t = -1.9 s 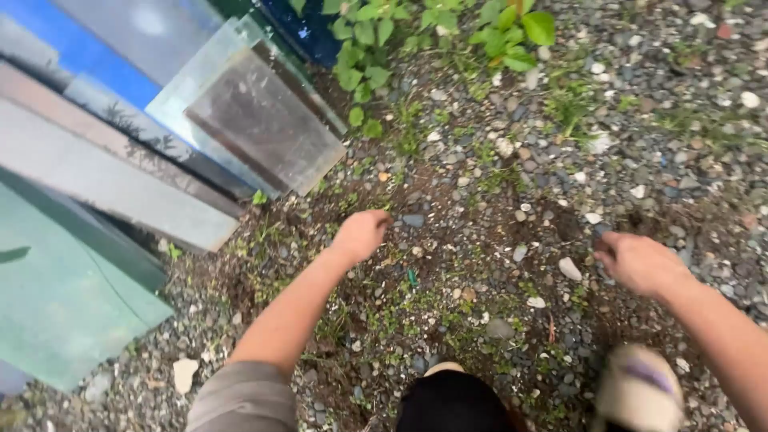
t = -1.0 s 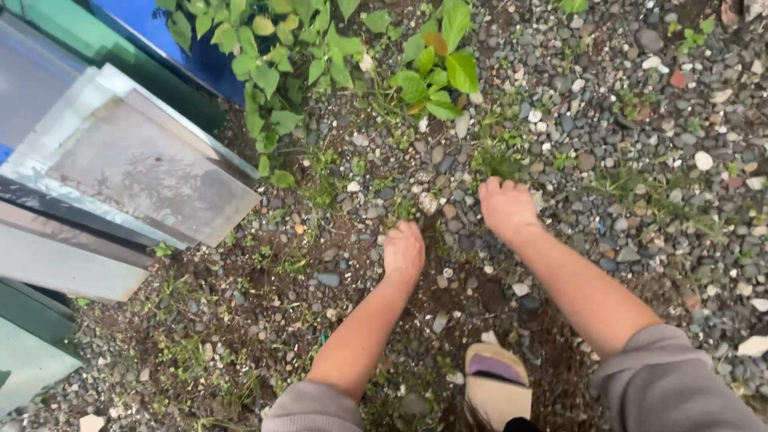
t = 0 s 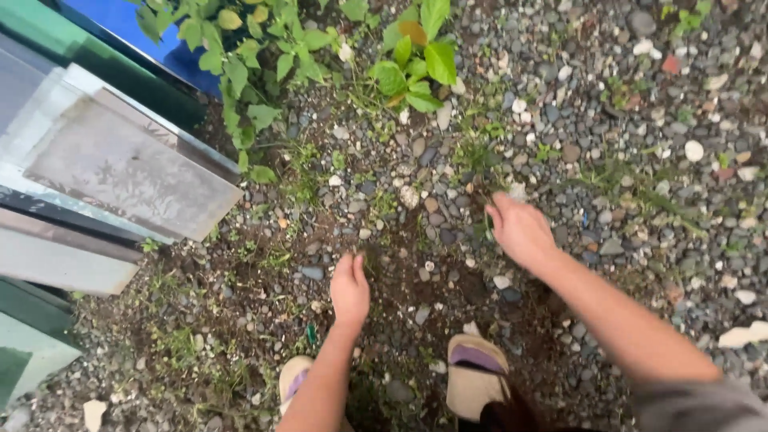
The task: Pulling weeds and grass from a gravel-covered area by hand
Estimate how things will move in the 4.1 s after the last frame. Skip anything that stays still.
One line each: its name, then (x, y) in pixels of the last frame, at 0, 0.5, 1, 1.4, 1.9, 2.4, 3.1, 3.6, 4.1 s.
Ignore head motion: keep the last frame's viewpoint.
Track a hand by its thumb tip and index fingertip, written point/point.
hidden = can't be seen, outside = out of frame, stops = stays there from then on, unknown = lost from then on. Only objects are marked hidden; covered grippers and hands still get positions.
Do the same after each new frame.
green grass tuft: (476, 156) (481, 135) (501, 197) (485, 199) (473, 196) (472, 178) stops
small grass clump with soil: (301, 175) (301, 175) (302, 172) (311, 185) (304, 146) (316, 157) (280, 112) (322, 170) (264, 121)
left hand: (359, 257)/(360, 268) (338, 215)/(336, 211) (310, 199)/(306, 199) (308, 200)/(318, 204) (297, 168)/(309, 149) (302, 175)/(311, 179) (285, 127)/(278, 111) (294, 181)/(305, 166) (266, 134)/(271, 131)
right hand: (487, 211)/(496, 219) (483, 160)/(488, 161) (525, 214)/(517, 208) (502, 204)/(497, 212) (494, 220)/(484, 215) (487, 211)/(478, 210) (486, 204)/(480, 208) stops

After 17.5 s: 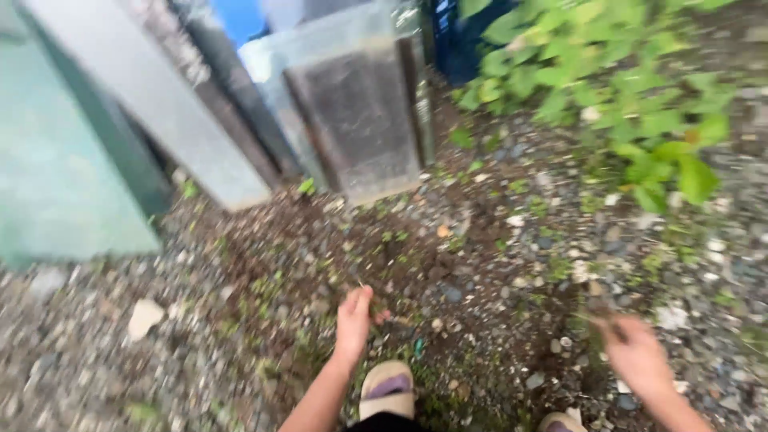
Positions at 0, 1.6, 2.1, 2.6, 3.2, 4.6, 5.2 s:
broad-leaved weed with an orange leaf: (666, 168) (666, 168) (666, 168) (666, 168) (678, 159) (683, 158) (696, 245)
bushy weed with pointed leaves: (576, 66) (576, 66) (596, 43) (570, 95) (610, 112) (610, 112) (637, 108)
left hand: (370, 291)/(379, 300) (333, 271)/(333, 267) unknown
right hand: (600, 328)/(603, 338) (529, 192)/(534, 188) (527, 103)/(525, 72) (527, 145)/(520, 149) (618, 183)/(620, 186) (656, 172)/(654, 175) (677, 236)/(677, 257)

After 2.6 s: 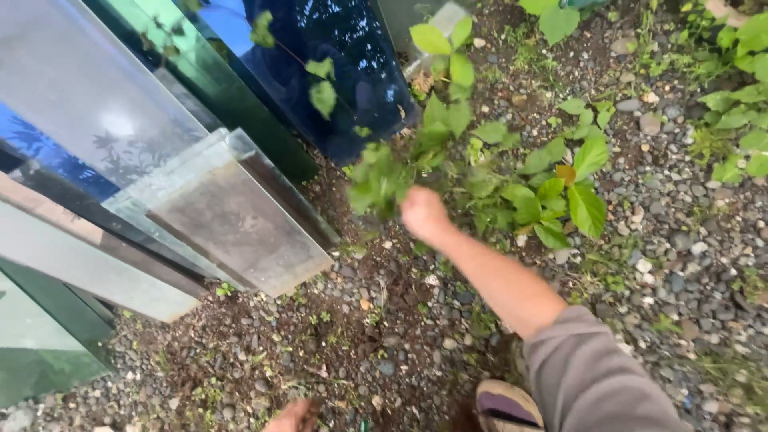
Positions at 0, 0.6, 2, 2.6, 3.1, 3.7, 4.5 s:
broad-leaved weed with an orange leaf: (564, 194) (574, 189) (589, 181) (608, 278) (659, 242) (623, 238) (621, 243)
bushy weed with pointed leaves: (426, 162) (478, 165) (478, 165) (490, 164) (498, 81) (385, 185) (343, 200)
left hand: (321, 423)/(322, 405) (361, 373)/(363, 366) (504, 230)/(508, 211) (494, 277)/(497, 278) (516, 157)/(524, 143) (421, 149)/(416, 155) (390, 174)/(400, 142)
right hand: (413, 208)/(405, 215) (526, 221)/(530, 222) (568, 199)/(569, 201) (587, 272)/(600, 289) (665, 229)/(661, 244) (573, 252)/(599, 250) (578, 244)/(607, 246)

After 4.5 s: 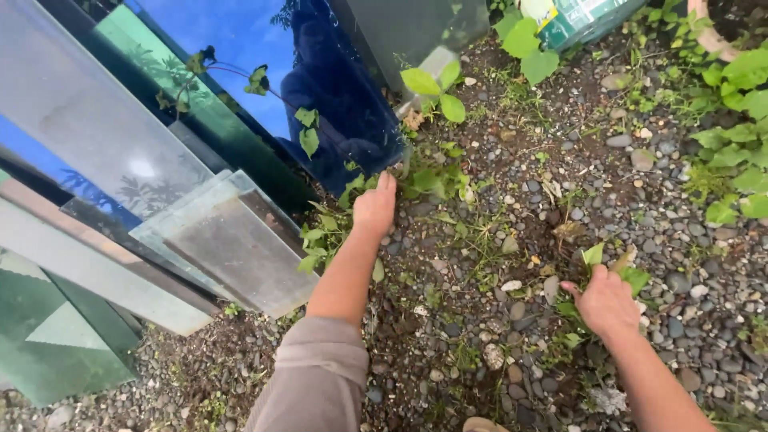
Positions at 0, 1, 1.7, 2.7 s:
broad-leaved weed with an orange leaf: (604, 278) (602, 278) (615, 332) (680, 390)
bushy weed with pointed leaves: (334, 230) (395, 281) (420, 222) (469, 210)
thin vine with heart-shaped leaves: (308, 133) (331, 162) (342, 185) (339, 186)
left hand: (378, 206)/(388, 176) (381, 237)/(383, 241) (417, 209)/(430, 180) (466, 255)/(466, 244)
right hand: (559, 278)/(594, 281) (555, 278)/(588, 274) (620, 339)/(622, 326) (681, 380)/(702, 376)

